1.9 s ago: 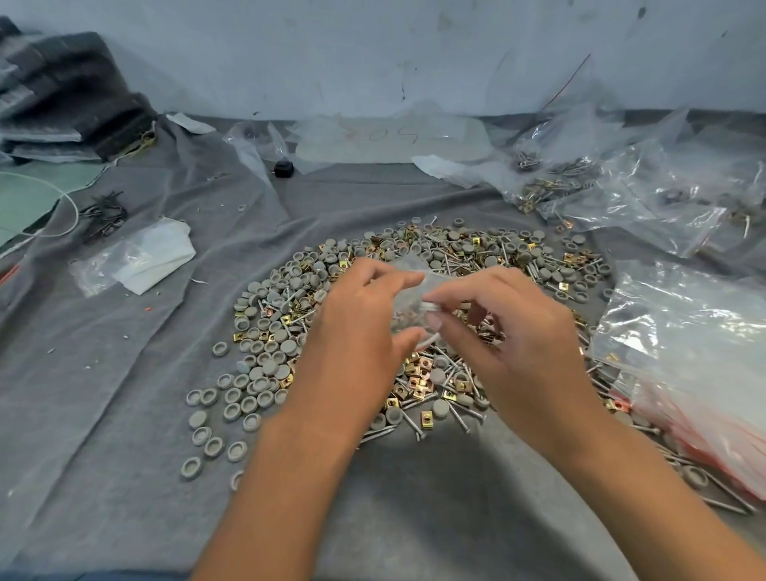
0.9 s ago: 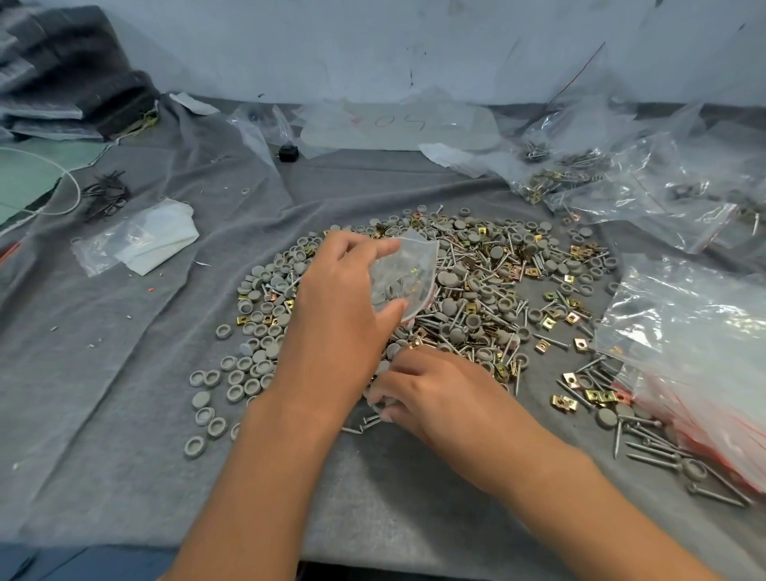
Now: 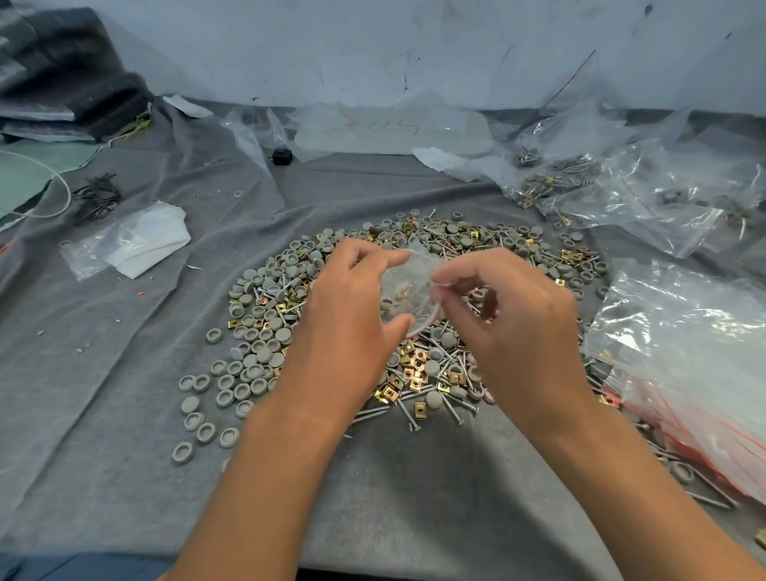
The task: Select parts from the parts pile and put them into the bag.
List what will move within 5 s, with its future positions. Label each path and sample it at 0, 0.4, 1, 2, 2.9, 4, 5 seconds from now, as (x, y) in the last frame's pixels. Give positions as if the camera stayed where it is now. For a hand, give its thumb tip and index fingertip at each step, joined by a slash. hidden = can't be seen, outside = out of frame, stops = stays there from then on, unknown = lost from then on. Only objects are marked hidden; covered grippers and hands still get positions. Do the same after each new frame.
grey plastic cap: (433, 399) (433, 399) (433, 399) (435, 274) hidden hidden hidden
left hand: (416, 316)/(409, 244) (410, 315)/(405, 240) (411, 313)/(404, 237) (421, 321)/(413, 247) (416, 321)/(408, 247) (432, 322)/(424, 254) (424, 320)/(415, 249)
right hand: (440, 288)/(439, 278) (440, 387)/(437, 377) (442, 359)/(424, 361) (447, 282)/(451, 265) (432, 367)/(421, 352) (432, 272)/(445, 266) (467, 403)/(463, 381)

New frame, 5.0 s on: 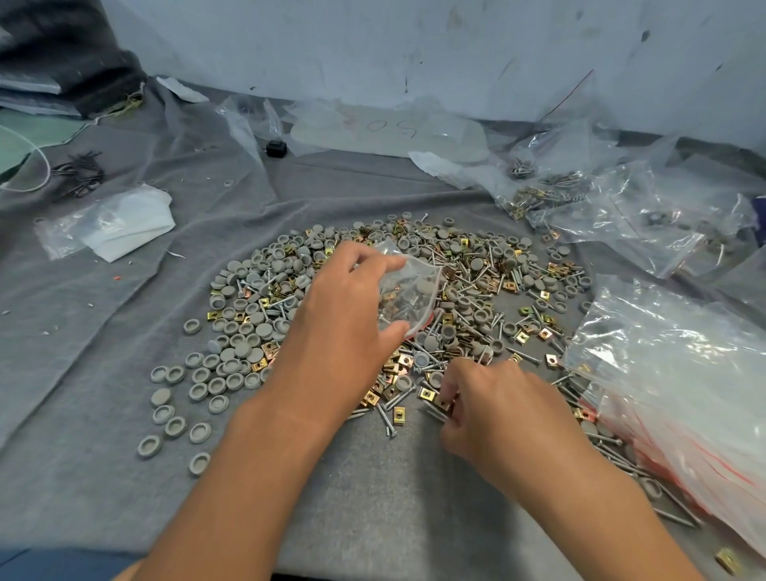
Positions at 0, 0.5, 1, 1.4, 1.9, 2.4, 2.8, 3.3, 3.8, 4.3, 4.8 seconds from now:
silver screw: hidden (445, 411) (440, 339) (435, 271) hidden hidden hidden hidden hidden hidden hidden
right hand: (446, 410)/(444, 387) (454, 419)/(451, 416) (421, 376)/(440, 391) (423, 278)/(428, 270) (396, 397)/(387, 394) (388, 392)/(388, 391) (391, 401)/(396, 384) (435, 302)/(433, 312) (421, 344)/(416, 340) (393, 387)/(394, 382) (394, 394)/(397, 353)

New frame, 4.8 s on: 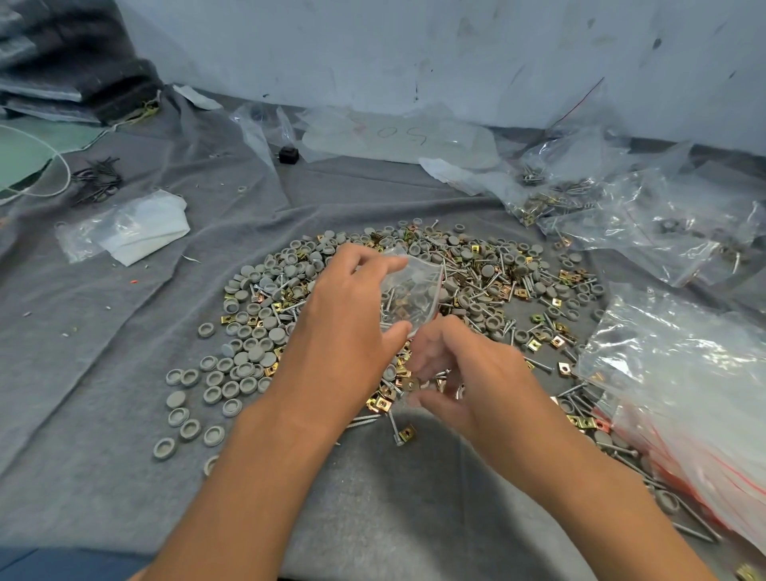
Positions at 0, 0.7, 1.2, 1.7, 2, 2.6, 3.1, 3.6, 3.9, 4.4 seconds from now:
brass clip nut: (406, 435) (422, 372) (448, 276) hidden hidden hidden hidden hidden hidden hidden
brass clip nut: (453, 414) (453, 414) (453, 414) (453, 414) (453, 414) (435, 419) (426, 409) hidden hidden hidden
right hand: (406, 400)/(410, 360) (421, 380)/(411, 371) (437, 286)/(440, 266) (455, 412)/(474, 402) (477, 417)/(467, 401) (432, 426)/(434, 407) (422, 401)/(420, 401) (426, 306)/(427, 280) (398, 357)/(411, 357) (376, 387)/(367, 381)

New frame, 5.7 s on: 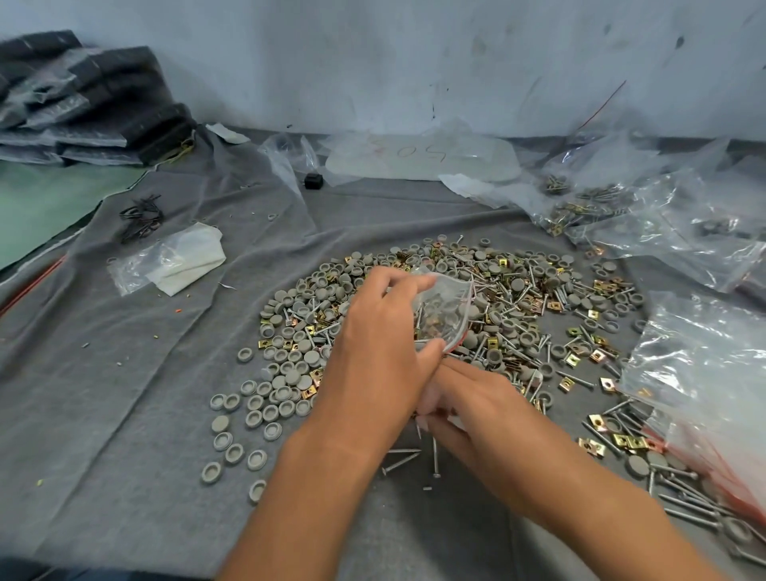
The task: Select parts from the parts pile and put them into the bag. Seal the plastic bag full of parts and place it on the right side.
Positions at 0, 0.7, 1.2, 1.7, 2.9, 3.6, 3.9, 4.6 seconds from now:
clear zip bag with red seal: (442, 311) (442, 316) (443, 317) (441, 316) (447, 319) (470, 324) (480, 313) (477, 324)
left hand: (449, 338)/(439, 265) (458, 344)/(447, 269) (458, 349)/(451, 272) (457, 348)/(447, 279) (474, 364)/(451, 288) (457, 363)/(473, 291) (456, 285)/(432, 248) (445, 257)/(389, 239)
right hand: (421, 419)/(423, 417) (462, 311)/(459, 291) (460, 301)/(473, 289) (476, 303)/(483, 296) (513, 380)/(513, 362) (507, 334)/(519, 261) (530, 270)/(530, 270) (549, 251)/(541, 265)

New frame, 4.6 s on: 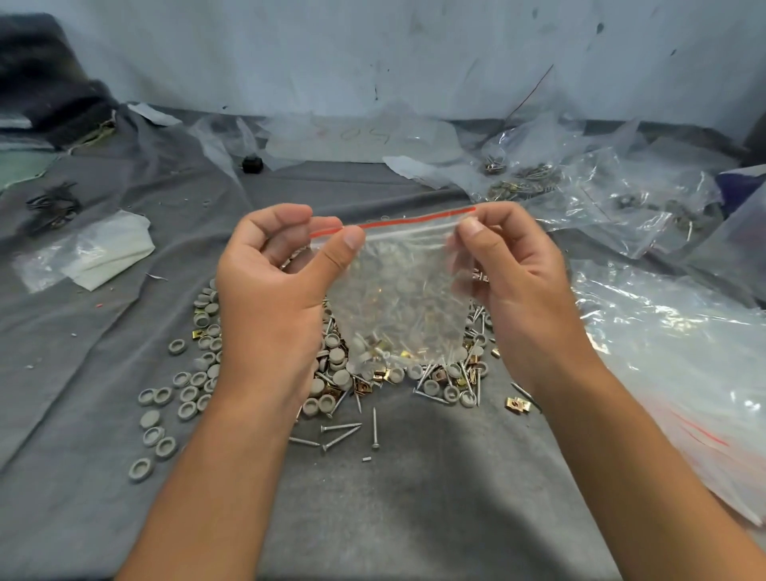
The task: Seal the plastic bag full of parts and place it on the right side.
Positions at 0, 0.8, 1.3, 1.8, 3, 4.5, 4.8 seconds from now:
clear zip bag with red seal: (397, 294) (413, 295) (416, 303) (416, 308) (422, 294) (594, 208) (594, 208)
left hand: (360, 227)/(307, 213) (404, 258)/(360, 222) (411, 269)/(365, 237) (420, 268)/(369, 238) (384, 243)/(354, 219) (361, 244)/(355, 232) (364, 240)/(357, 230)
right hand: (462, 219)/(454, 233) (449, 239)/(441, 248) (432, 262)/(455, 247) (427, 260)/(454, 219) (454, 250)/(489, 215) (669, 367)/(676, 351) (623, 353)/(616, 346)

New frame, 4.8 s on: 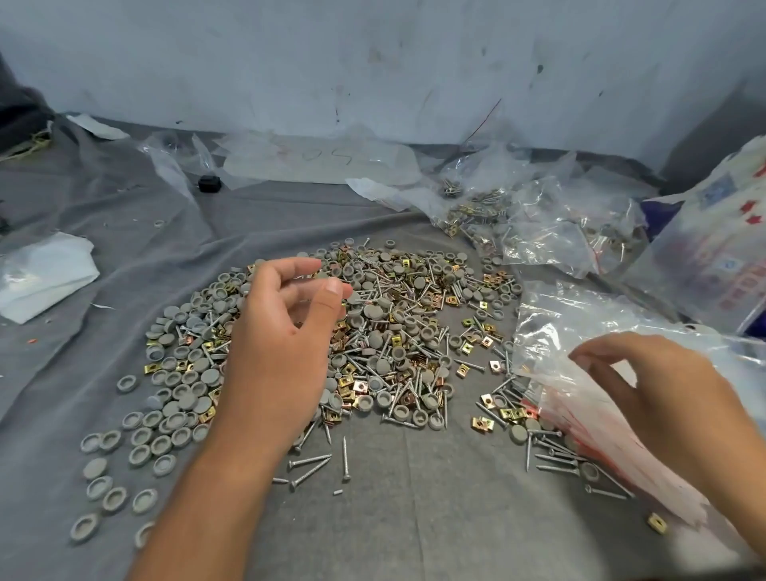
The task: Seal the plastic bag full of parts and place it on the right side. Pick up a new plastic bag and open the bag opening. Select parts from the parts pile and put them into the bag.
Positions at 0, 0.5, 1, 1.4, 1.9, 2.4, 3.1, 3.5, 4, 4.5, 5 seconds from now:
clear zip bag: hidden (525, 279) (360, 267) (360, 269) (375, 290) (356, 273) (325, 281) (351, 319) (363, 320) (333, 316) (294, 291)
left hand: (332, 275)/(324, 264) (382, 291)/(380, 286) (356, 280)/(362, 306) (359, 296)/(361, 305) (353, 299)/(339, 282) (280, 283)/(303, 284) (302, 295)/(315, 276) (352, 344)/(347, 302) (373, 351)/(372, 312) (337, 328)/(333, 280) (304, 307)/(288, 260)
right hand: (572, 371)/(566, 365) (491, 275)/(485, 260) (346, 315)/(369, 300) (359, 318)/(370, 304) (353, 319)/(371, 305) (359, 393)/(365, 375) (377, 378)/(380, 391) (385, 331)/(384, 335) (370, 328)/(379, 320) (349, 402)/(353, 375) (359, 371)/(354, 364)

